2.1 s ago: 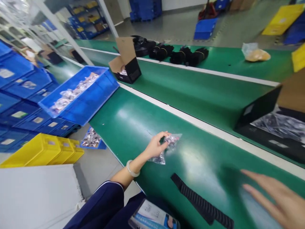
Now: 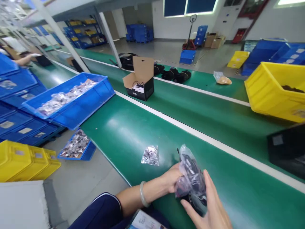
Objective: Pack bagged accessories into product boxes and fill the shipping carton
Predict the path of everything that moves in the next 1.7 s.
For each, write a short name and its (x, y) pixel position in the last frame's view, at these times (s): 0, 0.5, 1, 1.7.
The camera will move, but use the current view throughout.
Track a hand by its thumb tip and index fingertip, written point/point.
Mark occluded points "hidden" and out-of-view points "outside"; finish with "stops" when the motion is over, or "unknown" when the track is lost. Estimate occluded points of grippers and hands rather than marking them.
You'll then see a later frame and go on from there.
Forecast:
small clear bag with red and black parts: (182, 186) (162, 141) (113, 107) (116, 106)
black ribbed strip: (179, 156) (158, 126) (115, 103) (120, 102)
large bagged black accessory: (193, 178) hidden hidden (157, 95)
left hand: (195, 175)/(194, 172) (169, 128)/(174, 122) (111, 93)/(116, 94) (116, 92)/(120, 94)

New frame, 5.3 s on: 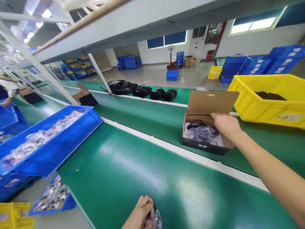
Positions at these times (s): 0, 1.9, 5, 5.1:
black ribbed strip: hidden (180, 219) hidden (15, 113)
small clear bag of parts: (154, 221) hidden hidden (10, 125)
left hand: (151, 224)/(151, 219) (186, 227)/(188, 220) unknown

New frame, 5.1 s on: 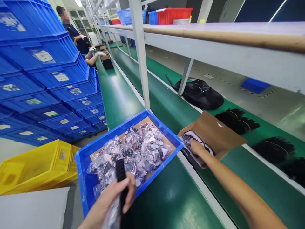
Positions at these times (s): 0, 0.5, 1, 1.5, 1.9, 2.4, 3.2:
black ribbed strip: (122, 184) (217, 149) hidden hidden hidden hidden hidden
large bagged black accessory: (191, 142) (224, 167) (224, 167) (224, 167) (224, 167) (224, 167) hidden
black product box with open brown lid: (203, 145) (203, 145) (229, 163) (225, 167) (238, 184) (257, 202) (219, 200)
blue plastic bin lined with cardboard: (128, 159) (128, 159) (132, 160) (128, 166) (127, 162) (126, 162) (133, 163)
heap of small bagged parts: (130, 156) (130, 156) (130, 156) (130, 156) (130, 156) (130, 156) (122, 169)
left hand: (131, 176)/(133, 184) (196, 152)/(192, 153) (107, 176)/(96, 155) (109, 174)/(106, 150) (110, 171)/(106, 151) (111, 172)/(108, 151) (117, 178)/(115, 153)
right hand: (188, 146)/(190, 141) (240, 205)/(232, 189) (211, 156)/(210, 151) (204, 152)/(207, 150) (246, 174)/(252, 175) (246, 186)/(241, 183) (123, 154)/(138, 149)

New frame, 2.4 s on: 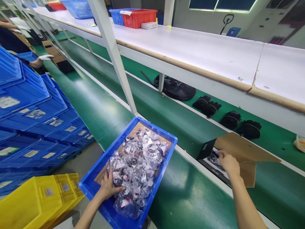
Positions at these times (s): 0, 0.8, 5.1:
black product box with open brown lid: (227, 162) (209, 171) hidden
heap of small bagged parts: (135, 169) (132, 178) hidden
bunch of small bagged parts: hidden (150, 149) (136, 170)
left hand: (122, 186)/(110, 168) (131, 188)/(118, 168) (136, 170)/(125, 152)
right hand: (220, 154)/(217, 152) (128, 166)/(139, 155) unknown

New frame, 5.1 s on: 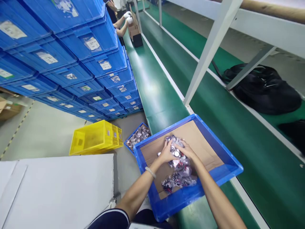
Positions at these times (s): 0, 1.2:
handful of small bagged parts: (174, 183) (179, 179)
left hand: (181, 161)/(173, 139) (177, 195)/(182, 172)

